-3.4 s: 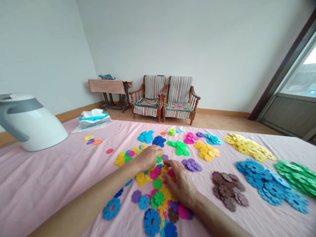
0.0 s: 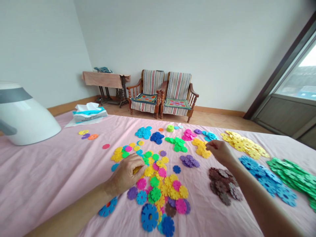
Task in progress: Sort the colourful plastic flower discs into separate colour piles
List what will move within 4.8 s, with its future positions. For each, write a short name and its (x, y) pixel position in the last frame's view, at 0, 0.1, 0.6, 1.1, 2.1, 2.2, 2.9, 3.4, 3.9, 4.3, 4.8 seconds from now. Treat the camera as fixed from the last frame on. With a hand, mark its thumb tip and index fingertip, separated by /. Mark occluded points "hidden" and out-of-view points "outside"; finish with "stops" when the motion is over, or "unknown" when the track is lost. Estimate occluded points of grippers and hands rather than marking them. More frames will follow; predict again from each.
yellow flower disc: (183, 192) (183, 192) (185, 189) (209, 151) hidden hidden hidden hidden hidden hidden hidden
yellow flower disc: (174, 194) (174, 194) (174, 194) (174, 194) (174, 194) (175, 191) (210, 150) hidden hidden hidden hidden
yellow flower disc: hidden hidden hidden hidden hidden hidden (174, 195) (174, 195) (173, 193) (177, 193) (212, 152)
pink flower disc: (177, 186) (177, 186) (177, 186) (177, 186) (183, 190) (185, 193) stops
right hand: (207, 148)/(205, 149) (198, 155)/(196, 158) (187, 195)/(182, 187) (210, 150)/(209, 153) (182, 181)/(173, 179) (182, 182)/(174, 180) (211, 149)/(210, 152) (199, 150)/(197, 152) (181, 200)/(172, 190) (183, 194)/(180, 191) (214, 151)/(213, 151)

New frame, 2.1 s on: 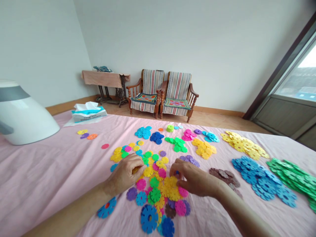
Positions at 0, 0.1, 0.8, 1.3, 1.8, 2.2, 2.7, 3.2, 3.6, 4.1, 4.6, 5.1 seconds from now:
yellow flower disc: (175, 194) (175, 192) (210, 151) hidden hidden hidden hidden hidden hidden hidden hidden hidden
yellow flower disc: hidden hidden (174, 196) (174, 196) (173, 194) (177, 194) (212, 153) hidden hidden hidden hidden hidden
yellow flower disc: hidden hidden (168, 182) (168, 182) (168, 182) (168, 182) (168, 182) (168, 182) (168, 182) (168, 182) (170, 183) (216, 148)
right hand: (182, 182)/(172, 179) (182, 183)/(174, 180) (211, 150)/(210, 152) (199, 150)/(197, 152) (181, 201)/(172, 191) (183, 195)/(180, 192) (214, 151)/(213, 151) (197, 156)/(196, 159) (172, 187)/(170, 181) (171, 187)/(169, 178) (174, 183)/(174, 179) (217, 147)/(218, 148)

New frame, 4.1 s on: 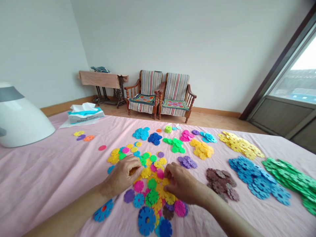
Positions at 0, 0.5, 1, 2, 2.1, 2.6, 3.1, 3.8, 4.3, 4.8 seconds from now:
yellow flower disc: (166, 183) (168, 184) (213, 149) (210, 150) (210, 150) (210, 150) hidden hidden hidden hidden
yellow flower disc: (170, 198) (170, 198) (170, 198) (170, 198) (170, 198) (169, 199) (208, 152) hidden hidden hidden
yellow flower disc: hidden hidden (165, 189) (165, 189) (165, 189) (165, 189) (165, 189) (165, 189) (167, 185) (206, 153)
right hand: (169, 188)/(167, 180) (172, 184)/(172, 180) (215, 148)/(216, 148) (186, 180)/(183, 180) (182, 196)/(175, 190) (177, 200)/(173, 197) (206, 150)/(208, 150) (178, 187)/(174, 184) (174, 183)/(172, 182) (207, 152)/(208, 154)

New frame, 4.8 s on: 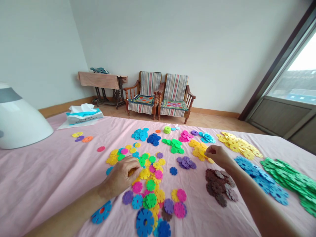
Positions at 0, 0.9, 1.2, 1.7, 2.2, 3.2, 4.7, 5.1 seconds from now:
yellow flower disc: (175, 196) (174, 193) (173, 186) (209, 148) hidden hidden hidden hidden
yellow flower disc: hidden hidden hidden hidden (159, 165) (159, 170) (192, 149) hidden
left hand: (140, 167)/(138, 175) (140, 167)/(138, 175) (140, 168)/(138, 175) (140, 168)/(139, 175) (141, 167)/(139, 175) (140, 168)/(139, 176) (141, 167)/(138, 175) (137, 162)/(137, 167)
right hand: (206, 153)/(207, 155) (179, 199)/(174, 191) (178, 184)/(178, 183) (210, 146)/(211, 147) (202, 148)/(202, 149) (165, 183)/(158, 176) (191, 151)/(189, 151) (163, 176)/(157, 161)

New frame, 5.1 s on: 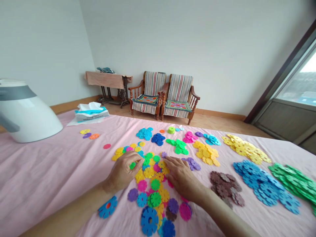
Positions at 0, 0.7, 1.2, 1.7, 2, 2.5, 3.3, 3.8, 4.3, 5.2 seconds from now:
yellow flower disc: (163, 167) (166, 169) (186, 153) (216, 154) hidden hidden hidden hidden hidden hidden
yellow flower disc: hidden hidden (168, 171) (168, 171) (168, 171) (169, 173) (215, 152) (214, 151) hidden hidden
yellow flower disc: hidden hidden (159, 178) (159, 178) (159, 178) (159, 178) (159, 178) (159, 178) (159, 178) (172, 162)
right hand: (167, 175)/(162, 161) (167, 173)/(165, 169) (189, 154)/(188, 156) (219, 153)/(219, 154) (199, 152)/(197, 152) (171, 176)/(169, 173) (215, 150)/(215, 151) (215, 149)/(214, 148) (168, 174)/(163, 173) (178, 160)/(175, 166)

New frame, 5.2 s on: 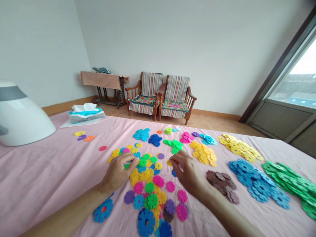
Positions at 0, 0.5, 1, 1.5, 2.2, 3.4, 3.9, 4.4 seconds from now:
yellow flower disc: (169, 163) (211, 154) hidden hidden hidden hidden hidden hidden
yellow flower disc: (158, 166) (158, 166) (158, 166) (161, 169) (206, 151) hidden hidden hidden
yellow flower disc: (161, 197) (161, 197) (161, 197) (161, 197) (161, 197) (162, 198) (206, 152) (206, 150)
left hand: (137, 160)/(137, 165) (138, 160)/(137, 165) (139, 161)/(137, 169) (142, 167)/(143, 171) (141, 164)/(142, 168) stops
right hand: (174, 161)/(171, 167) (212, 151)/(211, 151) (178, 159)/(172, 158) (163, 173)/(161, 175) (208, 149)/(205, 151) (167, 200)/(161, 197) (206, 152)/(206, 153) (207, 149)/(206, 149)

